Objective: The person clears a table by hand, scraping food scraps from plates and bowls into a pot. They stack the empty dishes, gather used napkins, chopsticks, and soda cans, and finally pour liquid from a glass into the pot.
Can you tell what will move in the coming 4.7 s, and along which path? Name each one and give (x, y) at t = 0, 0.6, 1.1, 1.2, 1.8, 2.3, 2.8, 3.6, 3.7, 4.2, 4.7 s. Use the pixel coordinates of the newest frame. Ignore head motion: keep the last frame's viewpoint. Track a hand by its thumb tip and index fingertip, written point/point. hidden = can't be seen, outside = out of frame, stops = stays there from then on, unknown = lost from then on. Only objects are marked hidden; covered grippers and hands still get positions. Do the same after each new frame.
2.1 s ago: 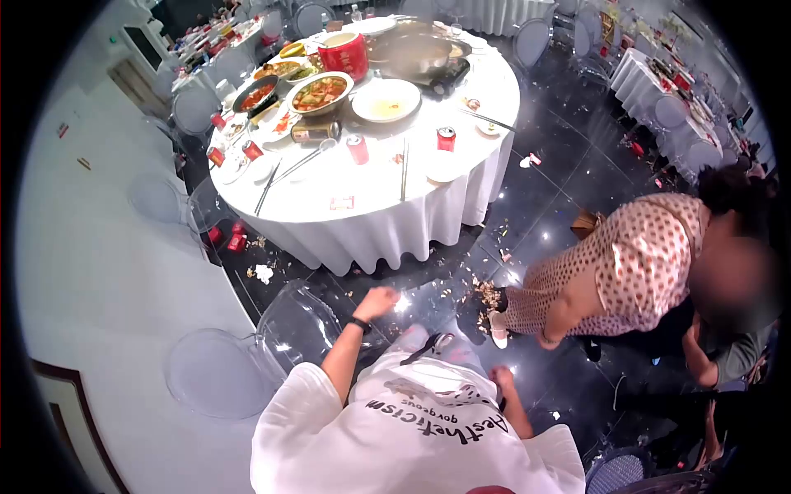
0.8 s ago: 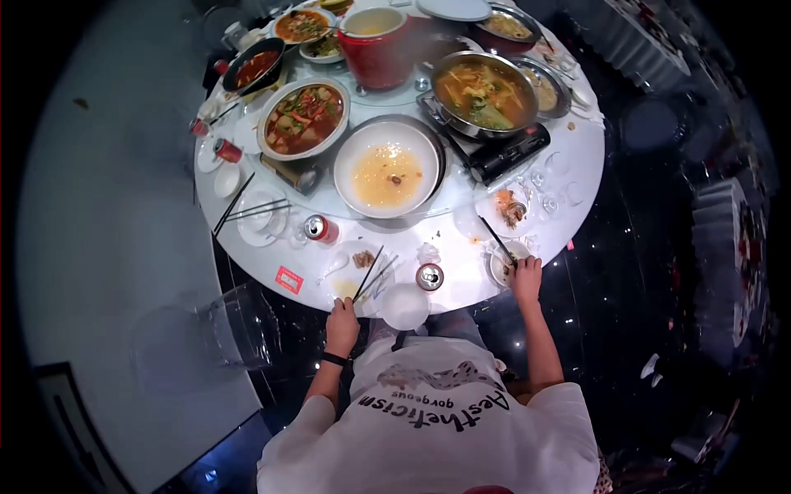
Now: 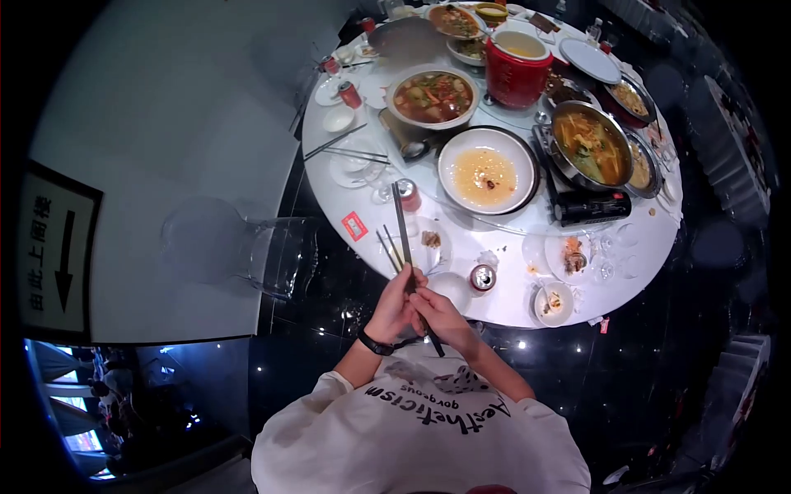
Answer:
bunch of black chopsticks: (409, 269) (243, 263) (286, 231) (294, 213) (284, 190) (301, 172) (314, 145) (290, 160) (292, 159) (298, 149) (303, 142)
pair of black chopsticks: (356, 154) (356, 154) (353, 155) (332, 143) hidden hidden hidden hidden hidden hidden hidden
white scalloped serving plate: (386, 86) (386, 86) (386, 86) (386, 86) (386, 86) (386, 86) (386, 86) (381, 77) (373, 73) (328, 74) (386, 85)
left hand: (406, 267)/(418, 279) (222, 251)/(226, 253) (252, 189)/(254, 191) (262, 176)/(265, 179) (264, 144)/(267, 145) (283, 129)/(283, 133) (293, 109)/(294, 117) (283, 115)/(284, 120) (284, 114)/(285, 119) (290, 112)/(289, 116) (293, 114)/(293, 119)
right hand: (411, 298)/(407, 310) (308, 208)/(313, 203) (347, 153)/(350, 154) (332, 148)/(335, 149) (298, 138)/(300, 152) (313, 144)/(317, 154) (280, 128)/(285, 135) (367, 98)/(372, 98) (359, 95)/(364, 95) (317, 96)/(329, 96) (350, 125)/(372, 129)

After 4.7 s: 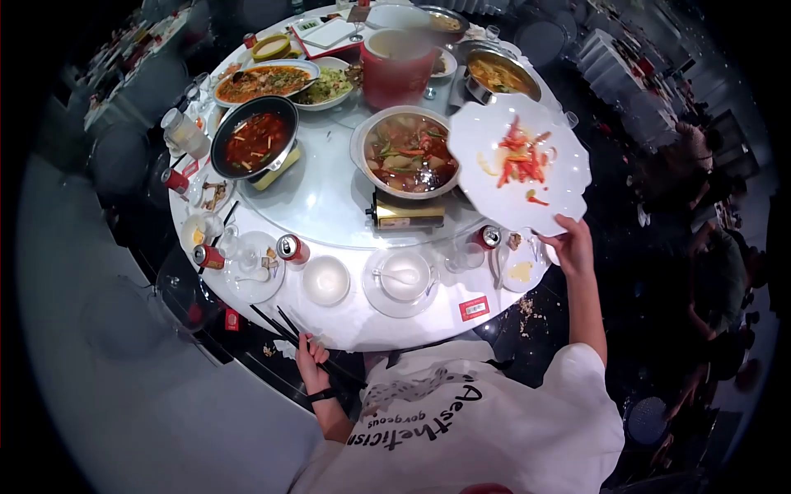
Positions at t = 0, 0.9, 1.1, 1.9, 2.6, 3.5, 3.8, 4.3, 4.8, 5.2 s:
bunch of black chopsticks: (307, 346) (327, 353) (332, 365) (351, 393) (231, 318) (309, 195) (306, 196) stops
pair of black chopsticks: (219, 236) (219, 236) (219, 236) (219, 236) (219, 236) (219, 236) (219, 236) (219, 236) (219, 236) (193, 226)
white scalloped serving plate: (519, 161) (473, 103) (444, 105) (430, 108) (301, 196) (323, 196) stops
left hand: (300, 335)/(310, 338) (320, 342)/(330, 345) (313, 351)/(324, 353) (319, 374)/(330, 373) (225, 306)/(232, 314) (312, 194)/(307, 187) (312, 199)/(306, 180) (215, 254)/(210, 247) (204, 269)/(200, 262) (173, 265)/(172, 258)
right hand: (559, 217)/(554, 204) (522, 119)/(519, 101) (499, 119)/(492, 98) (500, 122)/(488, 114) (320, 203)/(319, 197) (349, 228)/(357, 219) (388, 250)/(388, 242) (395, 281)/(391, 279) (298, 284)/(293, 284) (248, 286)/(245, 286)

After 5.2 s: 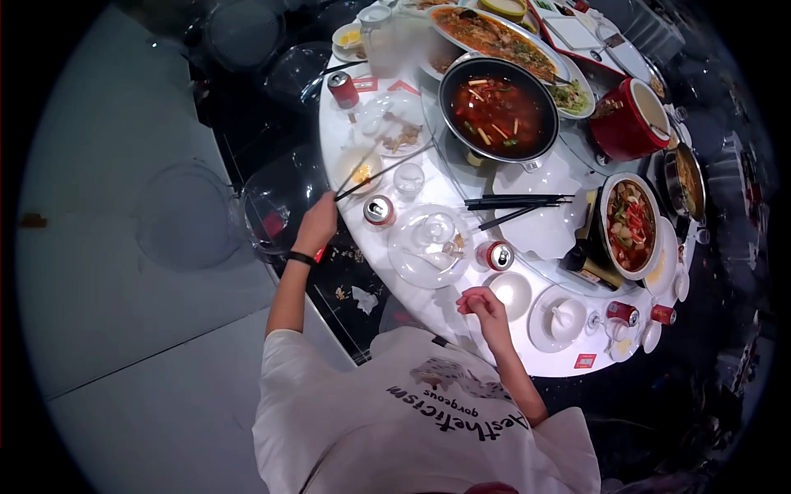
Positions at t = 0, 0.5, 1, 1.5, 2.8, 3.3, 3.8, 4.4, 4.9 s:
pair of black chopsticks: (381, 170) (541, 252) (538, 212) stops
clear drinking glass: (434, 232) (434, 232) (434, 232) (430, 219) (447, 168) (442, 182) stops
white ceramic spoon: (434, 259) (434, 259) (434, 259) (434, 259) (443, 266) (501, 311) (548, 238) (542, 231) (542, 231)
white ceramic spoon: (561, 317) (561, 317) (561, 317) (561, 317) (561, 317) (561, 317) (562, 318) (563, 319) (546, 242)
left hand: (333, 208)/(333, 197) (452, 313)/(459, 286) (439, 264)/(416, 233) (451, 238)/(423, 202) (470, 184)/(446, 154) (472, 198)/(469, 170) (479, 296)/(485, 282) (561, 316)/(552, 317) (550, 258)/(542, 268)
right hand: (471, 299)/(464, 295) (519, 254)/(507, 265) (544, 230)/(553, 231) (530, 331)/(532, 326) (450, 269)/(453, 273) (517, 316)/(515, 321) (556, 227)/(554, 225) (598, 355)/(598, 354) (571, 333)/(568, 333)

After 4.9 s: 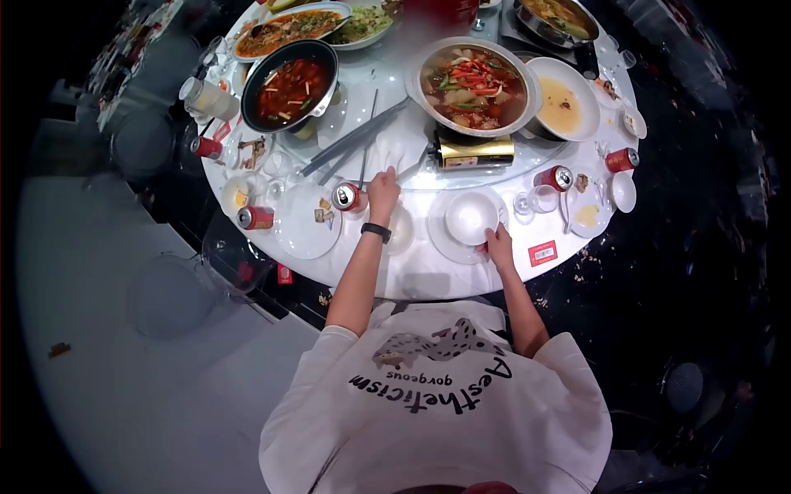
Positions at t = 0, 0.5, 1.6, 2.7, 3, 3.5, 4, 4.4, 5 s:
white ceramic spoon: (566, 210) (566, 210) (558, 237) (406, 153) (406, 153) (406, 153) (406, 153) (406, 153) hidden
small white bowl: (472, 219) (390, 231) (392, 234) (392, 234) (392, 234) (392, 234) (392, 234) (392, 234) hidden
small white bowl: (623, 191) (623, 191) (623, 191) (623, 191) (623, 191) (623, 191) (624, 213) (395, 236) (391, 231)
white plate with food scraps: (307, 221) (307, 221) (307, 221) (313, 259) (447, 238) (475, 237) stops
left hand: (389, 170)/(394, 183) (368, 236)/(361, 229) (374, 233)/(372, 225) (284, 279)/(279, 273) (401, 252)/(399, 244) (446, 252)/(441, 253) (438, 233)/(432, 236) (358, 234)/(359, 233) (430, 246)/(428, 234)
right hand: (486, 229)/(485, 232) (411, 232)/(419, 224) (555, 252)/(555, 261) (497, 246)/(509, 247) (499, 258)/(500, 264) (626, 206)/(620, 213) (626, 227)/(624, 227) (422, 232)/(427, 229) (596, 230)/(595, 237)

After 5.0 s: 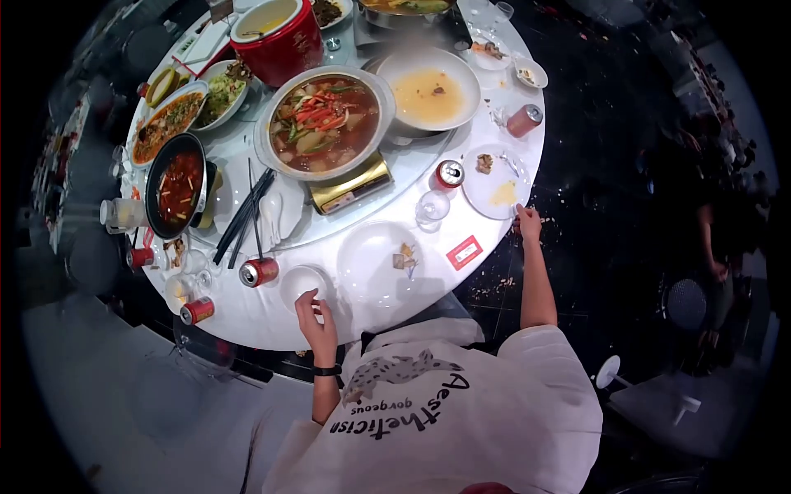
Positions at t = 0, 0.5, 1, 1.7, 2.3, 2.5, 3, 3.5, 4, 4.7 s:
white plate with food scraps: (381, 264) (381, 264) (381, 264) (382, 266) (252, 348) (211, 334) (194, 325) (182, 355) (265, 320) (378, 269)
white plate with yellow sauce stain: (496, 182) (521, 189) (516, 207) (491, 222) (366, 261) (277, 296) (214, 334) (198, 342) (369, 286) (378, 273)
left hand: (323, 303)/(316, 292) (381, 308)/(378, 302) (359, 291)/(353, 294) (367, 293)/(356, 300) (246, 380)/(240, 373) (212, 359)/(209, 360) (196, 360)/(192, 358) (183, 383)/(180, 380) (235, 353)/(233, 335) (359, 301)/(361, 306)
right hand: (516, 206)/(519, 212) (554, 206)/(550, 205) (562, 217)/(552, 213) (541, 225)/(530, 218) (427, 251)/(415, 241) (321, 287)/(318, 281) (230, 330)/(233, 327) (224, 343)/(222, 343) (411, 297)/(411, 300) (448, 266)/(447, 277)

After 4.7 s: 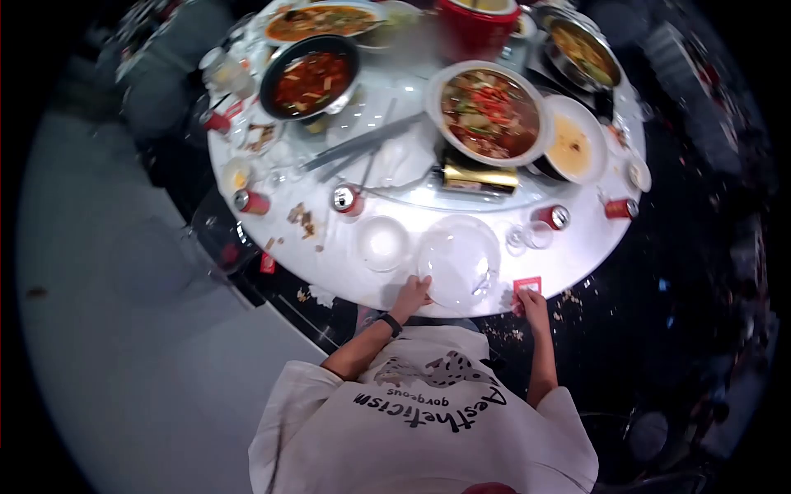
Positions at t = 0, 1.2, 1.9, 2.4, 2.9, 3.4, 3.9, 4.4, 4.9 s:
white ceramic spoon: hidden (245, 118) hidden hidden hidden (189, 198) (201, 223) (214, 251) (225, 250)
white plate with bones: (257, 136) (257, 136) (257, 136) (253, 119) (218, 125) (229, 201) (283, 219) (245, 225) (259, 216)
left hand: (430, 280)/(426, 285) (248, 113)/(249, 113) (246, 113)/(248, 109) (246, 98)/(251, 94) (209, 105)/(213, 101) (205, 178)/(207, 182) (267, 228)/(268, 219) (230, 238)/(228, 229) (246, 241)/(243, 231)
right hand: (520, 291)/(513, 300) (290, 245)/(286, 251) (276, 227)/(271, 233) (275, 228)/(270, 232) (274, 232)/(269, 233) (320, 277)/(311, 275) (363, 314)/(355, 315) (355, 303)/(350, 305) (358, 300)/(353, 302)

